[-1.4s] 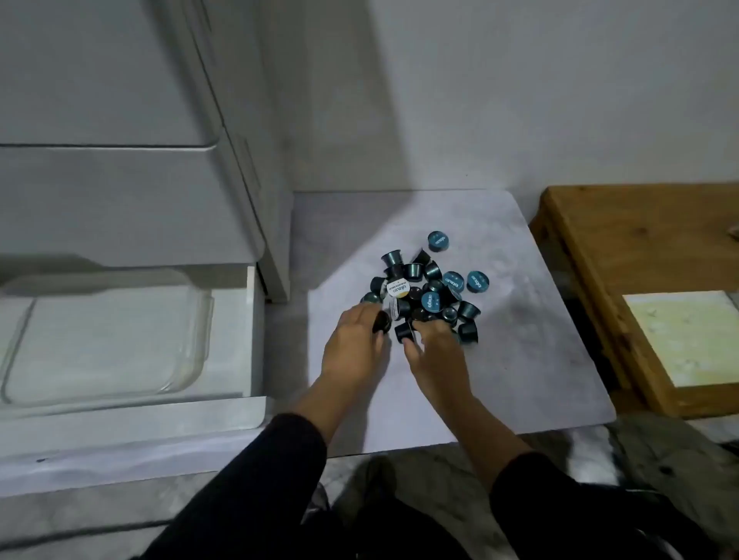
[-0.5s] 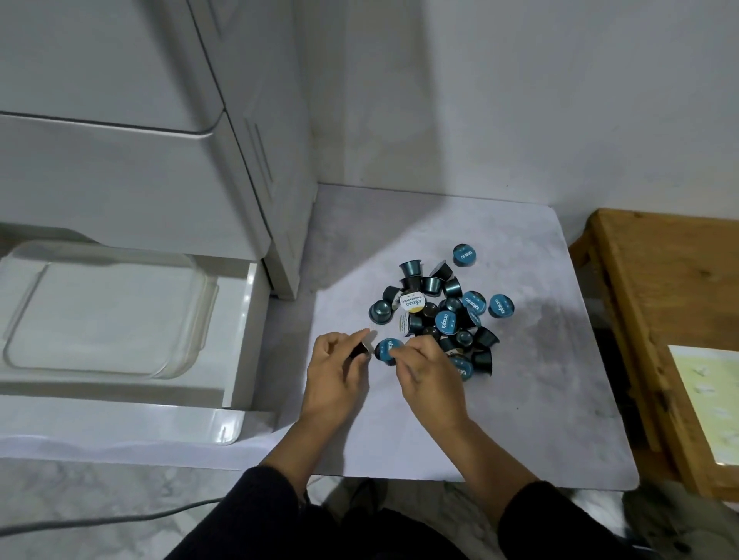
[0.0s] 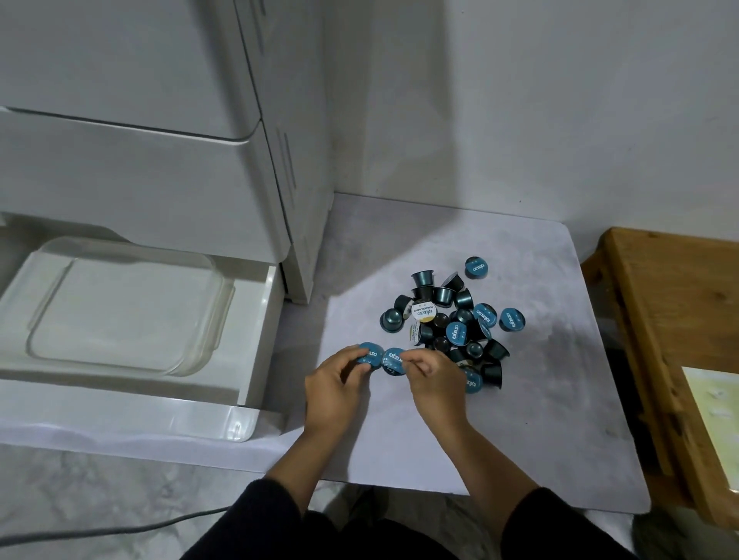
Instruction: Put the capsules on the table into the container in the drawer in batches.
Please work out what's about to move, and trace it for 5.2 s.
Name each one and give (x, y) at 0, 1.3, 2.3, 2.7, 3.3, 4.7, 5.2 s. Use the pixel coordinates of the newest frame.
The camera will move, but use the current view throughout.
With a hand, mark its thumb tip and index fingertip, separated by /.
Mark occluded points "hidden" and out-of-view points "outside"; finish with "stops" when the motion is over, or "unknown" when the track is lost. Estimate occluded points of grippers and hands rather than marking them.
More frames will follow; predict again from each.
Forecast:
blue-lidded coffee capsule: (369, 356) (23, 276) (37, 345) (30, 345) hidden hidden hidden
blue-lidded coffee capsule: (395, 361) (81, 297) (67, 343) (58, 347) stops
left hand: (365, 363)/(370, 349) outside/(3, 254) (4, 322)/(25, 328) (0, 316)/(23, 323) outside (405, 354)/(423, 334) (414, 344)/(420, 340)
right hand: (406, 361)/(400, 357) (99, 279)/(67, 277) (75, 335)/(75, 328) (63, 340)/(68, 330) (19, 284)/(53, 277) (472, 390)/(475, 369) (469, 380)/(467, 360)

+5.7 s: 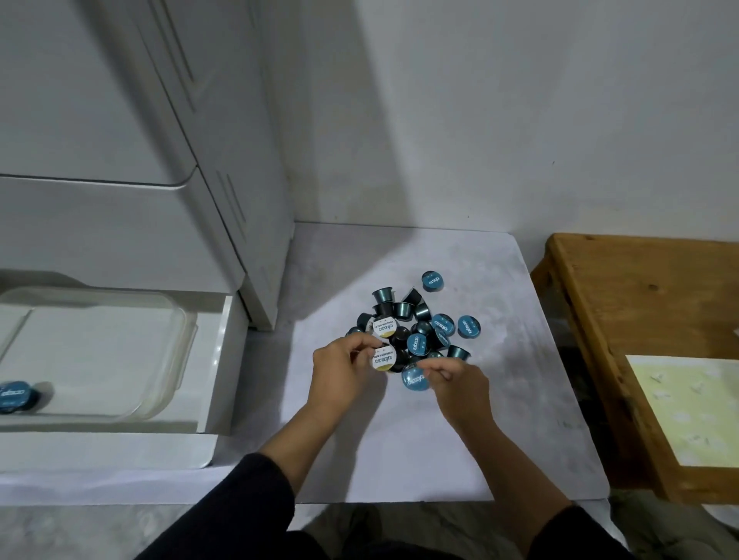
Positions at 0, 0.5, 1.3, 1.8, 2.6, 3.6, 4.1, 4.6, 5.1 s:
white-lidded coffee capsule: (383, 357) (294, 308) (39, 372) (37, 396) stops
blue-lidded coffee capsule: (416, 376) (342, 311) (78, 371) (74, 392) (71, 399) stops
white-lidded coffee capsule: (365, 322) (365, 322) (365, 322) (365, 322) (365, 322) (365, 322) (365, 321) (367, 320) (368, 292)
white-lidded coffee capsule: (385, 327) (385, 327) (385, 327) (385, 327) (385, 327) (385, 327) (384, 325) (381, 326) (394, 298)
left hand: (366, 351)/(381, 344) (274, 298)/(291, 285) (28, 357)/(40, 360) (28, 373)/(42, 381) (17, 341)/(46, 323) (318, 359)/(320, 328) (367, 325)/(367, 316) (354, 316)/(369, 309) (354, 286)/(361, 278)
right hand: (428, 368)/(418, 363) (361, 299)/(339, 294) (95, 354)/(69, 357) (87, 379)/(80, 377) (52, 347)/(82, 328) (358, 354)/(365, 335) (393, 324)/(392, 318) (389, 321)/(382, 312) (405, 289)/(394, 286)

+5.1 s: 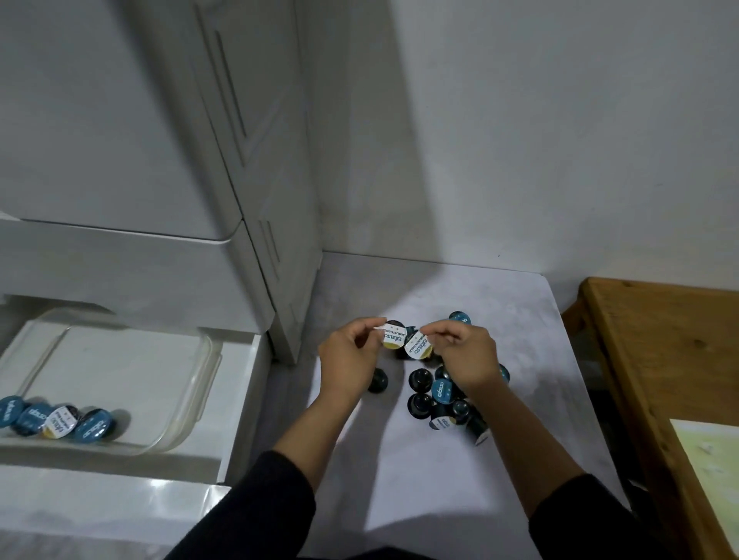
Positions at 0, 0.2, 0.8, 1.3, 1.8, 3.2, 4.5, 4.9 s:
white-lidded coffee capsule: (393, 335) (381, 337) (142, 385) (125, 401) (125, 426) (118, 428) stops
white-lidded coffee capsule: (419, 345) (413, 340) (164, 388) (143, 406) (147, 426) stops
blue-lidded coffee capsule: (420, 405) (420, 405) (420, 405) (420, 405) (420, 405) hidden (402, 404) (405, 394)
left hand: (379, 330)/(386, 322) (366, 329)/(376, 320) (122, 368)/(137, 365) (112, 382)/(125, 390) (117, 408)/(130, 410) (220, 397)/(239, 359) (366, 384)/(382, 380) (385, 387)/(382, 377)
right hand: (432, 336)/(420, 333) (426, 328)/(413, 325) (174, 366)/(137, 374) (143, 387)/(123, 392) (145, 396)/(135, 408) (288, 395)/(296, 381) (411, 400)/(400, 395) (401, 397)/(395, 387)

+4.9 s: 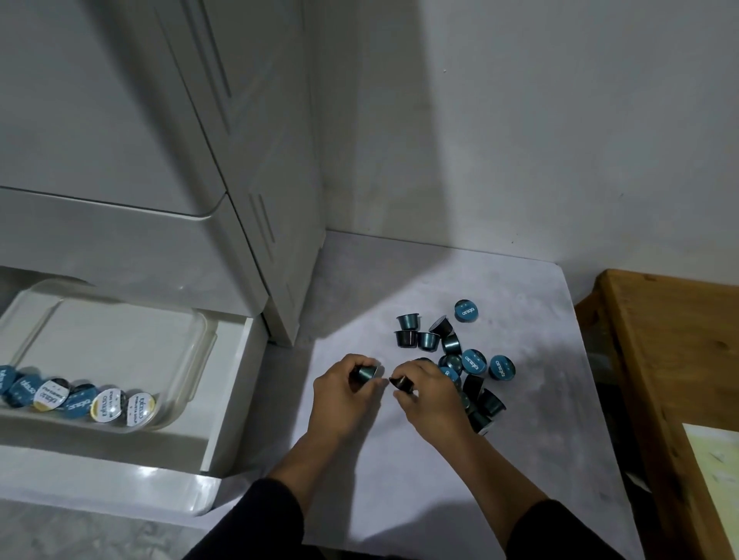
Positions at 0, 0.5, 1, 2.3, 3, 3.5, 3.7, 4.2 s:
white-lidded coffee capsule: (366, 374) (374, 385) (381, 340) (11, 348) (4, 356) outside stops
blue-lidded coffee capsule: (403, 384) (398, 385) (410, 339) (39, 357) (51, 358) (36, 366) stops
left hand: (382, 377)/(380, 366) (368, 377)/(376, 372) (364, 335)/(374, 323) (16, 326)/(35, 331) (15, 336)/(39, 341) (9, 341)/(35, 342) outside/(29, 318) outside
right hand: (398, 387)/(394, 376) (411, 383)/(402, 368) (431, 335)/(416, 329) (64, 344)/(42, 344) (66, 351)/(59, 346) (53, 361)/(50, 348) (23, 346)/(49, 327) outside/(30, 294)

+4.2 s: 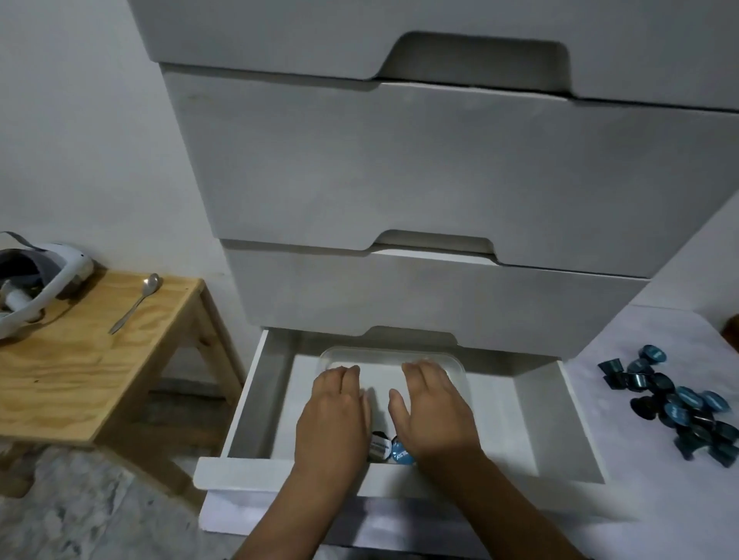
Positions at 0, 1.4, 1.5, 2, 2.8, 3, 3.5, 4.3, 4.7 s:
white-lidded coffee capsule: (688, 445) (693, 449) (695, 451) (704, 438) (486, 403) (408, 400) (383, 412) (377, 418) (380, 418)
white-lidded coffee capsule: (724, 454) (727, 459) (726, 462) (728, 442) (526, 391) (446, 397) (416, 411) (400, 419) (400, 419)
left hand: (373, 389)/(358, 351) (712, 454)/(710, 439) (710, 451)/(707, 438) (703, 428)/(710, 424) (480, 384)/(507, 388) (403, 384)/(420, 388) (384, 393)/(394, 399) (371, 403)/(382, 402) (375, 380)/(373, 362)
right hand: (393, 379)/(404, 349) outside/(729, 460) outside/(730, 465) outside (543, 382)/(538, 379) (456, 387)/(450, 388) (429, 399)/(414, 401) (410, 412)/(402, 398) (402, 384)/(403, 368)

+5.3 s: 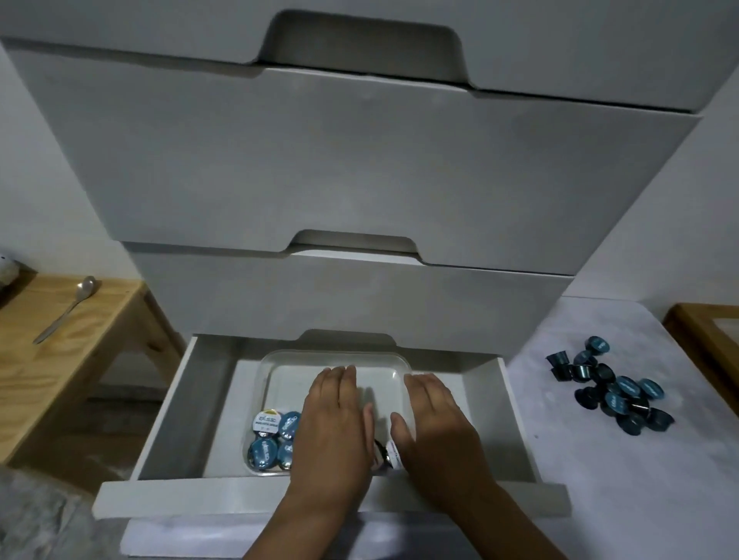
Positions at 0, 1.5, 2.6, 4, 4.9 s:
blue-lidded coffee capsule: (588, 397) (595, 401) (594, 416) (475, 388) (370, 421)
blue-lidded coffee capsule: (630, 424) (628, 428) (627, 431) (507, 377) (397, 418)
left hand: (370, 391)/(349, 347) (606, 402)/(605, 393) (587, 409)/(593, 406) (475, 373)/(490, 368) (362, 401)/(376, 404)
right hand: (398, 418)/(405, 388) (631, 429)/(626, 416) (621, 436)/(620, 423) (525, 372)/(515, 368) (412, 397)/(395, 404)

